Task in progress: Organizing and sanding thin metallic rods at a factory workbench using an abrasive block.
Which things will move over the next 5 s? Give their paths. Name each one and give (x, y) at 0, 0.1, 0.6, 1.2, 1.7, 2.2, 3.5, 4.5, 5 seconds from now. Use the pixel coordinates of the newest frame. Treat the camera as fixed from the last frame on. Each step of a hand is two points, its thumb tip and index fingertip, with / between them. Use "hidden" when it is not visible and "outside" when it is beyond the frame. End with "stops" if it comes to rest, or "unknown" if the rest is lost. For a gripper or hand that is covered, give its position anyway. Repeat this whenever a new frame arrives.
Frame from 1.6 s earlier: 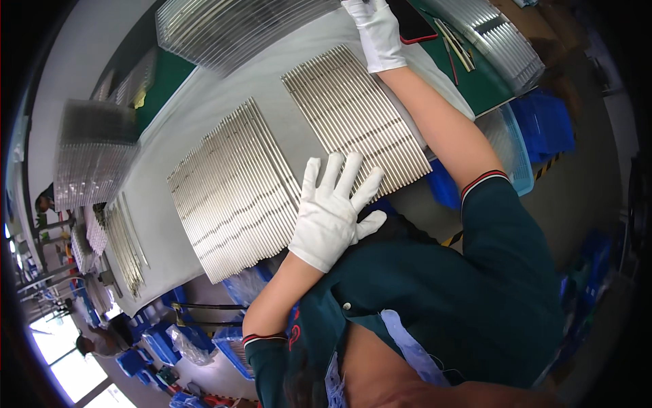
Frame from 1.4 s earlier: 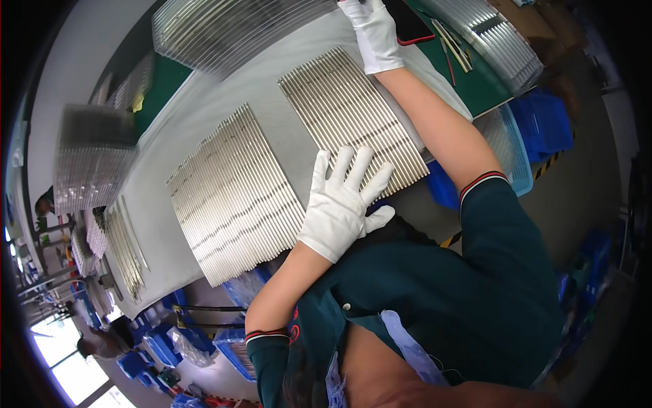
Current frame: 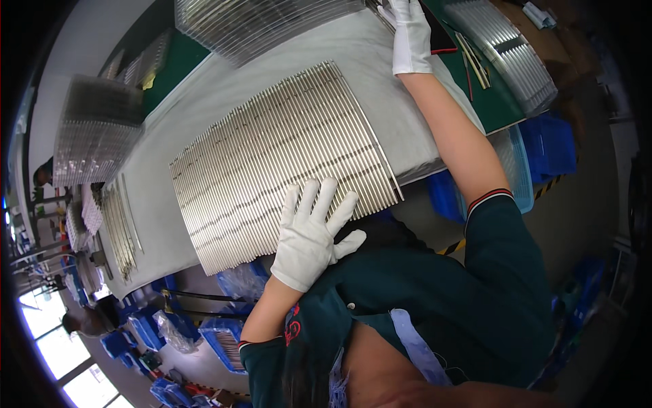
row of thin metal rods: (280, 163) (280, 163) (284, 163) (283, 165) (279, 170) (282, 163) (333, 146) (299, 159) (303, 157)
left hand: (361, 237)/(353, 193) (353, 238)/(342, 197) (383, 232)/(392, 204) (399, 221)/(414, 190) (410, 219)/(424, 187) (353, 235)/(341, 187) (305, 232)/(267, 198) (323, 234)/(283, 199) (223, 216)/(202, 204)
right hand: outside outside outside outside outside (367, 15)/(373, 3) (383, 2)/outside (387, 1)/outside (367, 3)/outside

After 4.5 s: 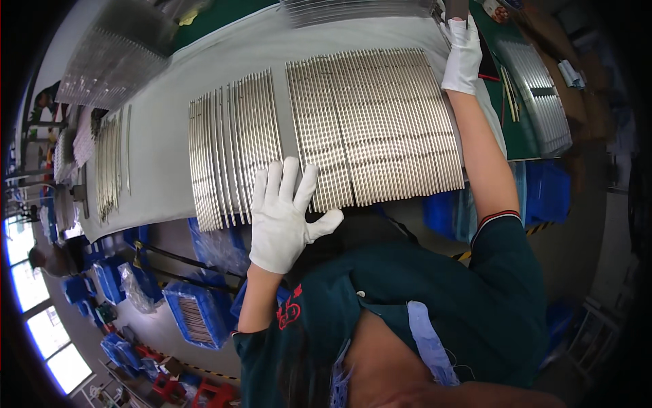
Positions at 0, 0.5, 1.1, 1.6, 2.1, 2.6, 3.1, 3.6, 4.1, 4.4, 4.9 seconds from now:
row of thin metal rods: (331, 133) (324, 134) (303, 132) (330, 130) (335, 127) (334, 129) (335, 129) (337, 129) stops
dark abrasive block: (456, 8) outside outside (367, 28) (360, 29) (364, 22) stops
single thin metal rod: hidden hidden hidden hidden hidden hidden hidden hidden (351, 124) (354, 111) (352, 93)
left hand: (336, 213)/(306, 167) (232, 171)/(211, 154) (362, 200)/(339, 156) (364, 207)/(368, 166) (369, 207)/(373, 172) (371, 208)/(375, 176) (366, 206)/(374, 177) (371, 209)/(372, 182) (377, 211)/(375, 191) (389, 208)/(389, 196) (373, 210)/(380, 197)
right hand: (450, 18)/(457, 11) (437, 14)/(451, 3) (421, 19)/(432, 4) (393, 29)/(386, 19) (391, 31)/(381, 10) (363, 65)/(346, 68) (359, 82)/(347, 84) (361, 82)/(348, 78) (353, 81)/(337, 67) (349, 85)/(335, 50) (353, 74)/(324, 53)

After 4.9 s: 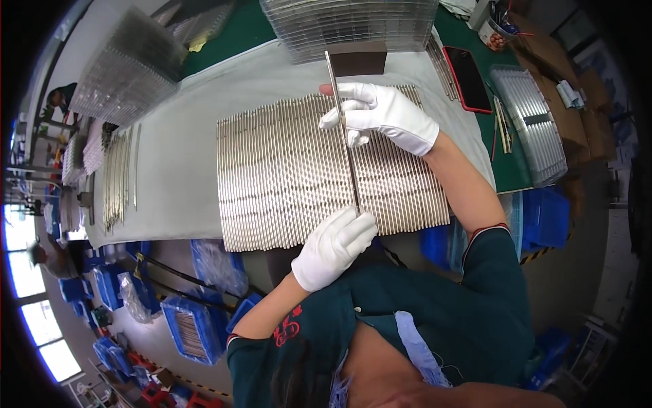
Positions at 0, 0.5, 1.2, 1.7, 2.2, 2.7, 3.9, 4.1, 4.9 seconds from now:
row of thin metal rods: (328, 168) (328, 168) (328, 168) (327, 167) (330, 163) (324, 163) (316, 167) stops
dark abrasive block: (359, 60) (359, 60) (359, 60) (359, 60) (359, 60) (358, 60) (413, 26) stops
single thin metal rod: (343, 133) (347, 135) (428, 70) (432, 46) hidden hidden hidden hidden hidden
left hand: (362, 243)/(368, 231) (365, 255)/(374, 235) (355, 223)/(360, 210) (373, 249)/(359, 203) (373, 238)/(363, 192) (386, 246)/(383, 197) (331, 244)/(304, 191) (306, 247)/(272, 200) (299, 242)/(271, 201)
right hand: (342, 116)/(318, 93) (343, 115)/(320, 89) (427, 73)/(402, 63) (432, 58)/(434, 48) (441, 50)/(438, 43) (378, 68)/(382, 34) (428, 36)/(436, 27) (430, 37)/(438, 28) (433, 37)/(442, 30)

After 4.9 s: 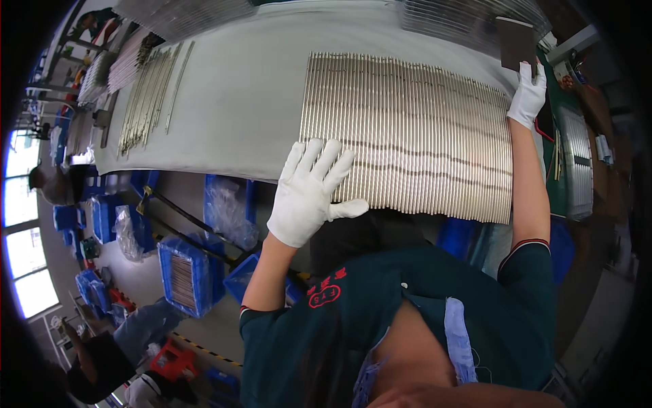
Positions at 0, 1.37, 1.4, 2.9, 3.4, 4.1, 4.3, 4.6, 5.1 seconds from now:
dark abrasive block: (517, 45) (423, 116) (424, 119) (382, 120) (365, 126) (359, 143) (391, 140) (402, 140) (386, 138)
single thin metal rod: hidden hidden hidden (355, 172) (355, 172) (354, 100) (358, 141) stops
left hand: (366, 206)/(348, 154) (360, 177)/(364, 188) (361, 178)/(364, 189) (370, 206)/(371, 232) (379, 205)/(378, 232) (382, 202)/(377, 234) (379, 200)/(378, 232) (377, 202)/(379, 231) (385, 205)/(383, 230)
right hand: (523, 58)/(530, 54) (423, 139)/(419, 97) (424, 141)/(419, 100) (393, 160)/(378, 110) (391, 163)/(361, 122) (390, 184)/(367, 139) (402, 178)/(381, 134) (413, 179)/(393, 133) (398, 179)/(375, 134)

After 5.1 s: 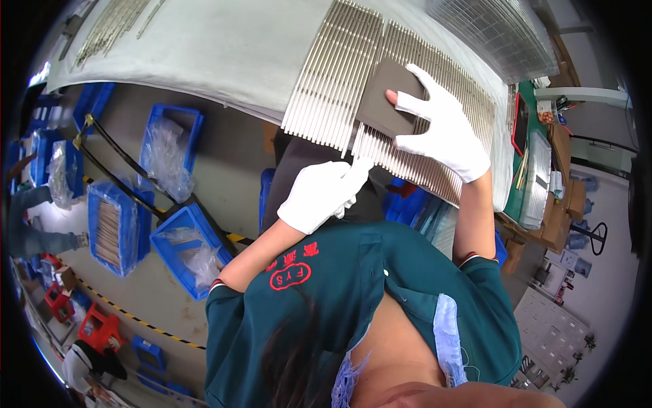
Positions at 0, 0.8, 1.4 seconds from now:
dark abrasive block: (390, 99) (398, 103) (397, 110)
left hand: (366, 167)/(355, 193) (351, 165)/(350, 192) (357, 179)/(344, 186)
right hand: (387, 143)/(376, 92) (397, 152)/(394, 98) (402, 156)/(391, 104)

